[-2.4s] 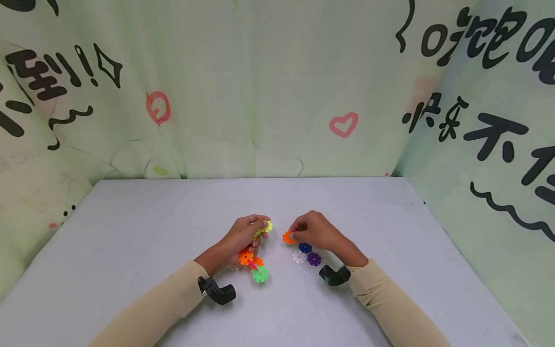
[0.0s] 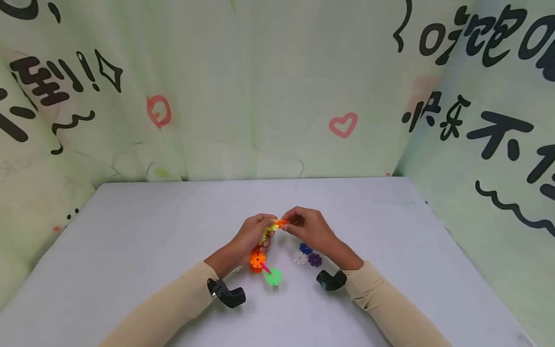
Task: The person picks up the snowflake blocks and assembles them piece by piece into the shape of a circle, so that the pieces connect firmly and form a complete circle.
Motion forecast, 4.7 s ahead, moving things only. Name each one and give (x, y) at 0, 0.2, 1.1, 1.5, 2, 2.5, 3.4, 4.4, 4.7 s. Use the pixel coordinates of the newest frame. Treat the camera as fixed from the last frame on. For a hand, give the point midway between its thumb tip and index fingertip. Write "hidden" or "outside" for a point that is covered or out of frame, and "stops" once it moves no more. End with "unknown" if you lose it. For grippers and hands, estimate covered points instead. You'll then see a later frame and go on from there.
orange snowflake block: (281, 223) (276, 220) hidden hidden hidden hidden (273, 229) stops
blue snowflake block: (305, 249) (305, 249) (305, 249) (306, 248) (305, 248) (299, 238) (283, 225) stops
right hand: (290, 223) (293, 225) (315, 243) (313, 246) (312, 242) (306, 233) (292, 219) stops

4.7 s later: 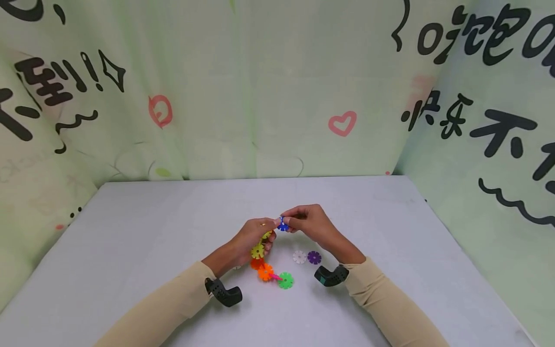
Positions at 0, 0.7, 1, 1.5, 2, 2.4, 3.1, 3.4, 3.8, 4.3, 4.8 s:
multicolored snowflake block chain: (258, 254) (255, 254) (254, 255) (253, 256) (252, 259) (252, 261) (250, 263) (253, 263) (254, 264) stops
blue snowflake block: (283, 225) (273, 220) (272, 220) (267, 220) (268, 224) (272, 228) (271, 230) (274, 231) stops
white snowflake block: (299, 256) (299, 256) (299, 256) (299, 256) (299, 256) (301, 257) (291, 242) (291, 237) (288, 231) (284, 233) (285, 226)
left hand: (287, 224) (279, 221) (278, 220) (275, 215) (277, 219) (281, 221) (282, 224) stops
right hand: (290, 218) (300, 232) (305, 240) (304, 249) (303, 255) (306, 252) (298, 238) (299, 234) (297, 228) (295, 233) (296, 228)

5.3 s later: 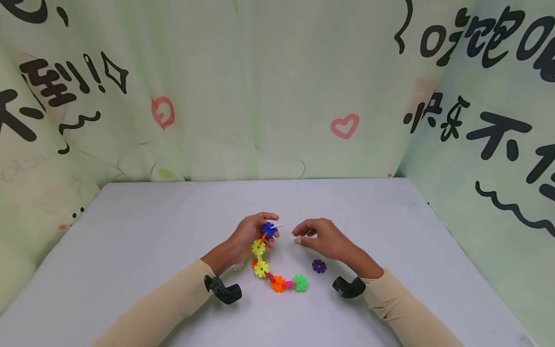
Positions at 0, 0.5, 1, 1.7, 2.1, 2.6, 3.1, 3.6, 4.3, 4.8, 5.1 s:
purple snowflake block: (319, 266) (319, 266) (319, 266) (318, 263) (318, 263) (318, 261) (313, 250) (300, 240) (290, 228) stops
left hand: (279, 219) (286, 222) (283, 223) (284, 224) (284, 224) (284, 224) (284, 225) (284, 225) (288, 226) stops
right hand: (302, 237) (315, 247) (325, 258) (323, 263) (323, 262) (323, 260) (320, 246) (309, 236) (300, 225) stops

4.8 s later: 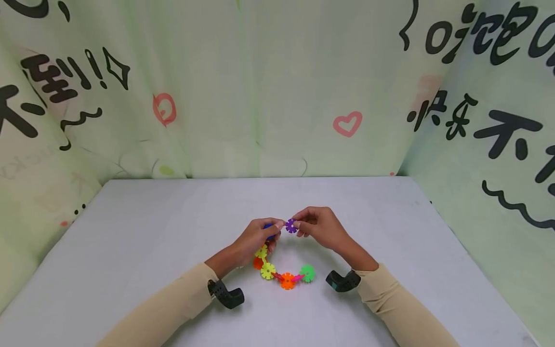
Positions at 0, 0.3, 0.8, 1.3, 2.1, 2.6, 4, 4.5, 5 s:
multicolored snowflake block chain: (268, 271) (268, 270) (271, 268) (273, 269) (253, 272) (234, 273) (228, 278) (234, 273) (237, 271)
blue snowflake block: (270, 231) (269, 231) (271, 230) (270, 230) hidden hidden hidden (240, 247) (245, 247)
purple snowflake block: (291, 226) (291, 225) (290, 226) (289, 227) (272, 230) (252, 228) (246, 236) (254, 234) (259, 235)
orange snowflake block: (258, 262) (258, 262) (258, 262) (258, 262) (258, 262) (258, 262) (268, 251) (273, 243) (274, 234)
left hand: (291, 225) (291, 224) (292, 223) (294, 225) (281, 223) (261, 224) (259, 227) (265, 228) (269, 228)
right hand: (301, 222) (301, 221) (298, 222) (297, 223) (292, 234) (275, 247) (276, 244) (281, 238) (284, 231)

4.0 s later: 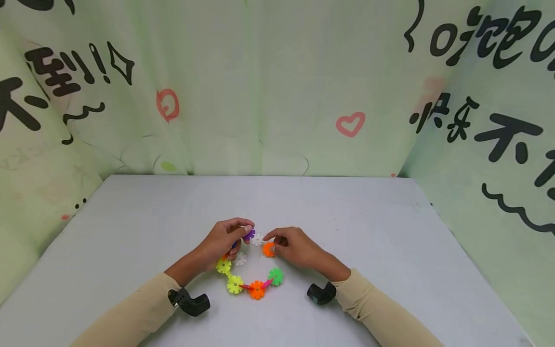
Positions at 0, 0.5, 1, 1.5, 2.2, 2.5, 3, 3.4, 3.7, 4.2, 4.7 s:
multicolored snowflake block chain: (229, 276) (235, 270) (238, 269) (241, 269) (239, 264) (239, 264) (239, 264) (240, 264) (237, 265) (235, 264) (230, 264)
purple snowflake block: (248, 234) (256, 233) (260, 233) (263, 233) (260, 229) (259, 231) (258, 233) (259, 232) (255, 232) (252, 230) (247, 229)
orange snowflake block: (270, 250) (275, 241) (276, 232) (272, 232) (269, 228) (267, 229) (267, 230) (265, 229) (263, 229) (263, 228) (257, 225)
left hand: (261, 226) (266, 226) (271, 226) (273, 226) (271, 223) (271, 224) (270, 226) (271, 224) (268, 224) (267, 221) (261, 216)
right hand: (278, 243) (283, 237) (286, 229) (284, 231) (279, 231) (278, 231) (277, 231) (276, 231) (274, 231) (274, 231) (269, 234)

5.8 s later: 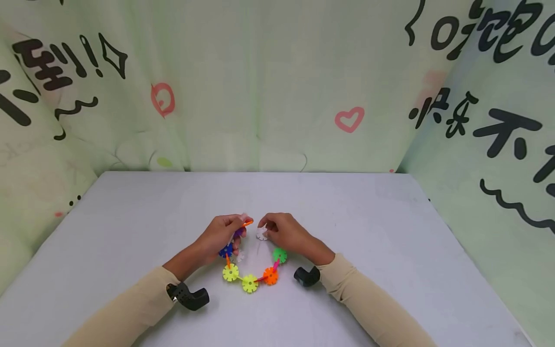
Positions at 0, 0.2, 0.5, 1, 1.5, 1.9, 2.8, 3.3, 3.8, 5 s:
multicolored snowflake block chain: (231, 273) (231, 272) (235, 272) (236, 272) (238, 274) (238, 273) (236, 275) (233, 275) (221, 271) (209, 272)
orange snowflake block: (228, 261) (229, 260) (232, 260) (234, 262) (235, 262) (235, 261) (233, 263) (229, 265) (218, 260) (206, 261)
blue snowflake block: (226, 250) (227, 250) (230, 249) (232, 250) (233, 252) (233, 250) (231, 253) (225, 254) (214, 248) (203, 249)
purple snowflake block: (238, 232) (240, 231) (239, 229) (240, 228) (241, 228) (242, 226) (239, 229) (235, 229) (223, 229) (216, 232)
orange snowflake block: (248, 223) (249, 222) (254, 222) (256, 222) (258, 225) (257, 224) (257, 228) (254, 227) hidden (225, 221)
white snowflake block: (262, 233) (266, 232) (269, 224) (268, 220) (266, 222) (264, 223) (262, 228) (259, 227) (246, 222) (232, 219)
left hand: (257, 218) (260, 219) (264, 222) (266, 225) (266, 226) (266, 227) (265, 230) (263, 229) (251, 224) (238, 221)
right hand: (270, 230) (273, 228) (276, 222) (276, 216) (275, 216) (275, 218) (272, 221) (273, 219) (258, 233) (248, 259)

